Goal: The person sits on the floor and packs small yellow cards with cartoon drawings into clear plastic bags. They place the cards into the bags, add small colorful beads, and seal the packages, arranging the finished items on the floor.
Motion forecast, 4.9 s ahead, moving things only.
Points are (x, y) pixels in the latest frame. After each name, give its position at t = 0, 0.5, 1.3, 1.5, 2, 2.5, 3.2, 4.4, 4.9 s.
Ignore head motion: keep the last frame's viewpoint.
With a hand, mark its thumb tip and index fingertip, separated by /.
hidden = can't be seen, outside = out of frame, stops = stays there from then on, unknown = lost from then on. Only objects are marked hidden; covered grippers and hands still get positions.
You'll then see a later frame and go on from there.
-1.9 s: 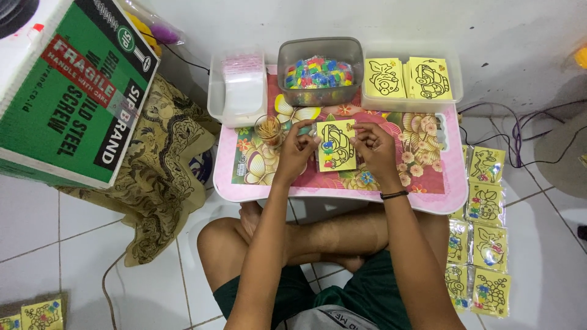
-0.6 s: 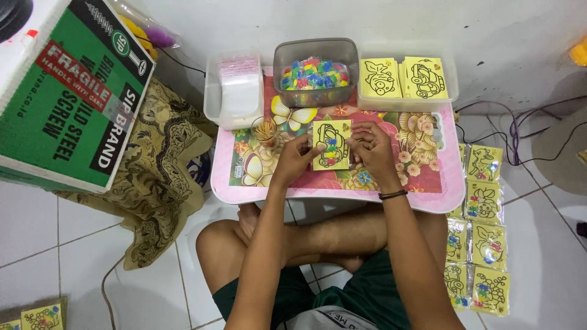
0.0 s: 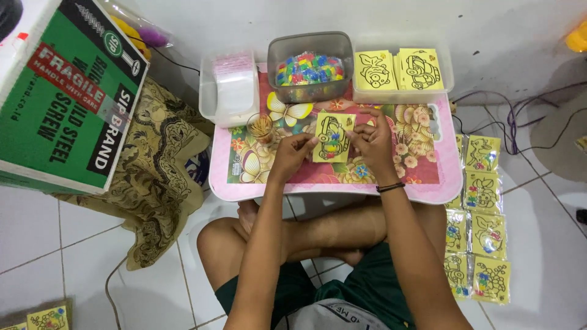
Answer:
bagged yellow car card with beads: (333, 138) (403, 132) (498, 215) (477, 204) (451, 186) (449, 185) hidden hidden hidden
left hand: (317, 140)/(319, 147) (316, 131)/(322, 136) (315, 132)/(321, 137) (314, 132)/(320, 137) (311, 132)/(318, 136) (311, 131)/(316, 136) (315, 135)/(321, 138) (312, 146)/(317, 139) (310, 141)/(317, 135)
right hand: (348, 132)/(360, 111) (422, 131)/(431, 127) (508, 216)/(524, 208) (485, 202)/(495, 201) (459, 193)/(461, 182) (451, 197)/(450, 179) (488, 119)/(502, 96) (236, 96)/(242, 88) (228, 65)/(226, 67)

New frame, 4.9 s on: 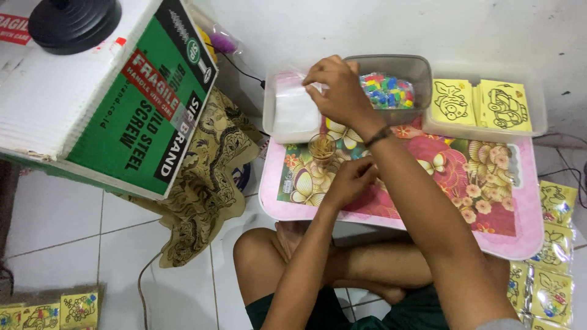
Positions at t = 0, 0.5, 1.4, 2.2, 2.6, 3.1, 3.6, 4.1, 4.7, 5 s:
clear plastic bag: (298, 82) (394, 142) (382, 179) (379, 174) (383, 174) (385, 173) (383, 174) (382, 181) (381, 175) (375, 176)
left hand: (375, 172)/(382, 166) (347, 152)/(375, 162) (372, 165)/(373, 174) (374, 172)/(378, 172) (378, 172)/(377, 176) (378, 175)/(376, 184) (378, 176)/(378, 183) (380, 179)/(375, 179) (380, 176)/(378, 178) (379, 172)/(378, 176)
right hand: (309, 89)/(306, 90) (398, 162)/(397, 157) (413, 151)/(417, 129) (396, 167)/(405, 142) (403, 165)/(403, 153) (409, 166)/(402, 164) (402, 167)/(392, 176) (418, 155)/(409, 175) (461, 135)/(464, 134) (475, 113)/(490, 105)

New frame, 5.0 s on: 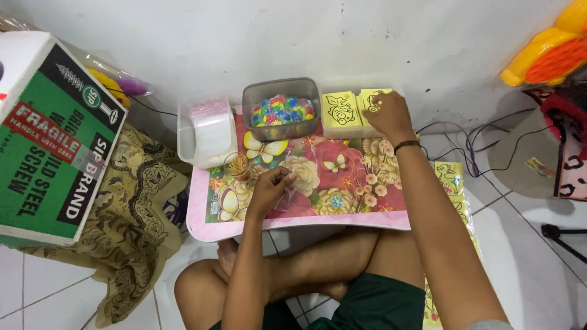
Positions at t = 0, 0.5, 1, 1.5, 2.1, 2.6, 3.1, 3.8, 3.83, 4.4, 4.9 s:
yellow card with car drawing: (375, 104) (372, 104) (369, 106) (355, 107) (342, 154) (340, 139) (328, 140) (323, 144) (323, 144) (320, 150) (315, 159)
right hand: (364, 113)/(373, 105) (366, 121)/(377, 113) (381, 108)/(379, 114) (385, 107)/(386, 111) (361, 140)/(364, 137) (355, 143)/(364, 125) (344, 145)/(347, 140) (342, 147)/(348, 129) (341, 147)/(347, 129) (337, 151)/(341, 130) (332, 156)/(333, 137)

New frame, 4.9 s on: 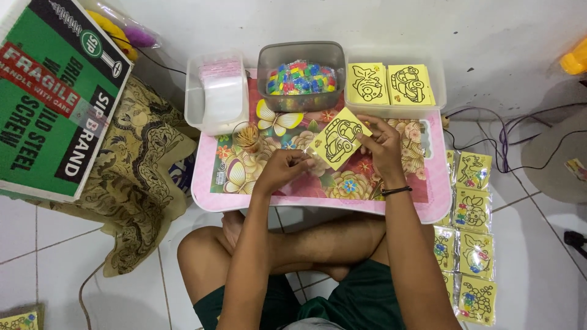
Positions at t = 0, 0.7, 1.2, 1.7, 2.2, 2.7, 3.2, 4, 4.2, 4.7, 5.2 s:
clear plastic bag: (305, 167) (313, 170) (318, 170) (316, 173) (320, 143) (297, 127) (295, 143) (298, 155) stops
yellow card with car drawing: (339, 138) (324, 160) (318, 169) (313, 176) (314, 144) (294, 128) (290, 146) (293, 156) stops
left hand: (312, 164)/(312, 166) (311, 162)/(307, 169) (313, 162)/(309, 168) (314, 159)/(309, 167) (308, 153)/(305, 166) (288, 138)/(291, 141) (286, 156)/(285, 160) (285, 162)/(285, 171) (285, 162)/(281, 174) stops
right hand: (355, 135)/(359, 115) (352, 142)/(344, 139) (343, 150)/(335, 149) (338, 163)/(334, 158) (351, 133)/(349, 137) (368, 122)/(361, 133) (361, 127)/(356, 135) (346, 100)/(333, 84) (317, 80)/(306, 79) (286, 99)/(283, 90) (286, 104)/(292, 88)

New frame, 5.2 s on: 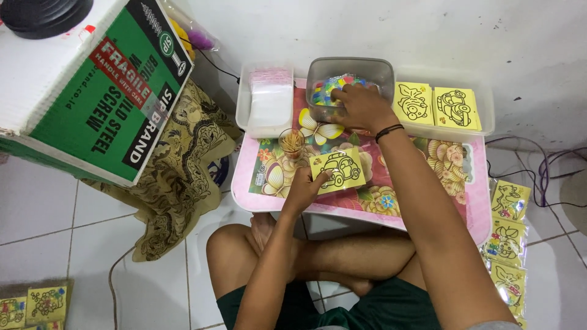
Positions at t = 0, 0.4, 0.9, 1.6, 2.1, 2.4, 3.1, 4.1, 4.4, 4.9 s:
clear plastic bag: (341, 170) (341, 169) (341, 168) (341, 168) (341, 167) (341, 168) (341, 167) (350, 176) (351, 177) (358, 179)
yellow card with car drawing: (337, 171) (336, 170) (336, 169) (337, 169) (336, 167) (335, 168) (336, 167) (343, 177) stops
small packet of colorful beads: hidden hidden hidden (339, 96) (351, 88) (369, 101) (395, 136) (385, 164) (381, 165) (362, 175)
left hand: (329, 173)/(321, 188) (328, 174)/(321, 187) (330, 173)/(321, 188) (329, 173)/(321, 187) (330, 171)/(326, 183) (329, 172)/(323, 185) (326, 173)/(321, 184) (338, 182)/(326, 194) (335, 184)/(328, 193) (335, 187)/(330, 193)
right hand: (329, 116)/(336, 101) (331, 118)/(344, 113) (336, 116)/(343, 112) (340, 118)/(336, 102) (347, 89)/(350, 83) (368, 102)/(367, 88) (403, 142)/(407, 137) (377, 170)/(383, 154) (368, 172)/(378, 154) (352, 183)/(355, 158)

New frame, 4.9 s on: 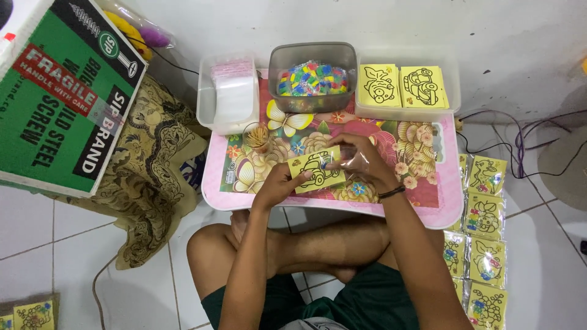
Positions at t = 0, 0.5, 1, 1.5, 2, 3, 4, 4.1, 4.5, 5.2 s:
small packet of colorful beads: (334, 163) (324, 165) (322, 168) (322, 166) (320, 162) (320, 163) (324, 169) (324, 168) (321, 166) (314, 160)
left hand: (307, 177)/(303, 184) (314, 170)/(301, 181) (321, 176)/(304, 183) (320, 173)/(304, 181) (309, 169)/(308, 168) (321, 175)/(308, 156) (316, 171)/(304, 150) (316, 170)/(304, 150) (321, 172)/(306, 149) (317, 165)/(308, 155)
right hand: (325, 172)/(326, 146) (326, 174)/(329, 159) (323, 164)/(341, 162) (329, 167)/(337, 164) (330, 165)/(330, 156) (333, 159)/(329, 147) (337, 164)/(328, 147) (334, 167)/(326, 148) (330, 162)/(325, 145) (331, 160)/(328, 147)

